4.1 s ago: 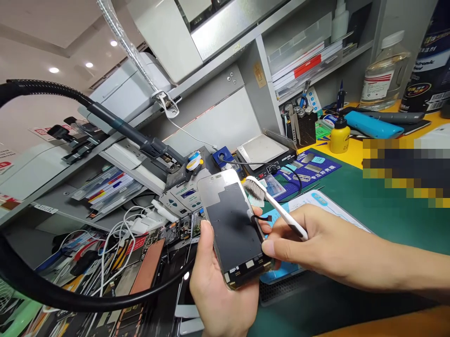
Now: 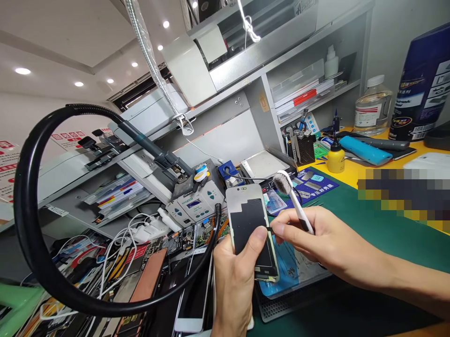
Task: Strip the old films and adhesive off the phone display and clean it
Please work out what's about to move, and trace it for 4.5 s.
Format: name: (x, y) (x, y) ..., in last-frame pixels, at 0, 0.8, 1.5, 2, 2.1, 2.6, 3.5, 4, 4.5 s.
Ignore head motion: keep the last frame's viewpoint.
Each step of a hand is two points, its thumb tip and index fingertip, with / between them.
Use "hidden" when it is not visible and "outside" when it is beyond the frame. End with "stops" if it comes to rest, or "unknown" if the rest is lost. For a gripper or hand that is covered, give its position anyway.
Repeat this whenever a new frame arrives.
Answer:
phone display panel: (250, 229) (249, 242) (251, 244) (248, 248) (251, 248) (256, 244) (264, 260) (267, 275) (265, 214)
white toothbrush: (300, 210) (294, 219) (292, 219) (299, 212) (297, 215) (295, 209) (289, 211) (281, 223) (294, 183)
left hand: (263, 226)/(262, 222) (265, 238)/(258, 212) (266, 238)/(256, 215) (250, 227)/(252, 224) (248, 225)/(251, 224) (267, 240)/(263, 249) (262, 234)/(262, 228) (261, 231)/(259, 236) (272, 239)/(274, 252)
right hand: (267, 232)/(280, 244) (265, 240)/(280, 248) (266, 231)/(284, 249) (268, 230)/(272, 238) (267, 231)/(268, 238) (266, 232)/(266, 227) (270, 250)/(273, 235) (272, 264)/(281, 251) (271, 210)/(284, 205)

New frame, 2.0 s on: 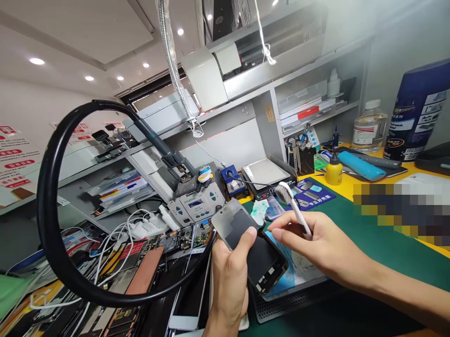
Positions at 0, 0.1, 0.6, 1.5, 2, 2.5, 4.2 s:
phone display panel: (250, 247) (253, 247) (258, 243) (264, 259) (267, 274) (266, 216) (246, 223)
white toothbrush: (300, 216) (297, 218) (296, 213) (290, 215) (282, 226) (296, 190) (292, 212)
left hand: (253, 227)/(254, 225) (251, 225)/(253, 225) (269, 240)/(264, 249) (265, 234)/(264, 229) (263, 231)/(260, 237) (273, 240)/(274, 254) (233, 228)/(259, 217)
right hand: (270, 230)/(273, 239) (269, 231)/(269, 239) (268, 233)/(267, 229) (271, 250)/(274, 237) (272, 263)/(280, 252) (273, 214)/(285, 210) (270, 202)/(267, 211)

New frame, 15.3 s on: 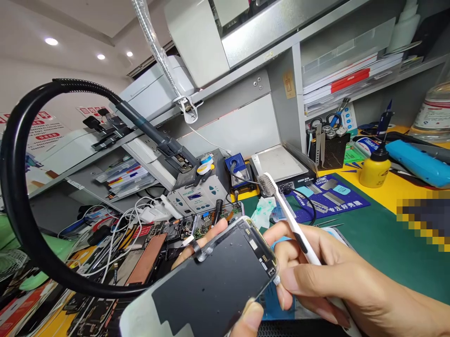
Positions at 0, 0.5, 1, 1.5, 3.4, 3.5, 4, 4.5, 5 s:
phone display panel: (204, 287) (205, 291) (207, 279) (222, 257) (218, 276) (217, 269) (217, 246) (220, 245) (222, 245)
white toothbrush: (304, 243) (304, 245) (300, 245) (300, 248) (304, 269) (304, 269) (299, 262) (297, 256) (297, 250)
right hand: (279, 276)/(262, 244) (276, 273)/(265, 249) (276, 269)/(275, 259) (279, 270)/(279, 268) (272, 262)/(272, 276) (270, 262)/(272, 276) (263, 249)/(265, 273) (260, 259)/(265, 274) (257, 256)/(268, 268)

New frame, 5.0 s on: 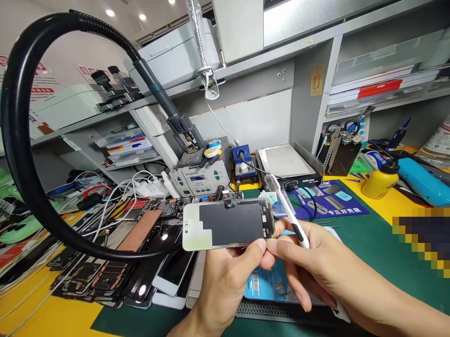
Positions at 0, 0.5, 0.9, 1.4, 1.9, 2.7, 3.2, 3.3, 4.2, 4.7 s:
phone display panel: (227, 225) (226, 223) (225, 223) (225, 221) (224, 223) (218, 236) (216, 235) (216, 231) (240, 236) (256, 242)
white toothbrush: (304, 240) (304, 237) (303, 237) (305, 240) (306, 240) (305, 238) (304, 235) (308, 226) hidden hidden
left hand: (264, 237)/(267, 254) (261, 237)/(267, 249) (267, 239)/(271, 253) (261, 241)/(268, 260) (260, 240)/(269, 261) (266, 249)/(276, 254) (260, 243)/(269, 261) (256, 241)/(263, 262) (286, 265)/(290, 290) outside
right hand: (263, 240)/(270, 253) (259, 234)/(270, 254) (260, 239)/(274, 263) (261, 246)/(273, 266) (262, 245)/(275, 266) (260, 249)/(276, 267) (263, 238)/(280, 260) (274, 217)/(288, 246) (286, 266)/(285, 249) (298, 262)/(306, 247)

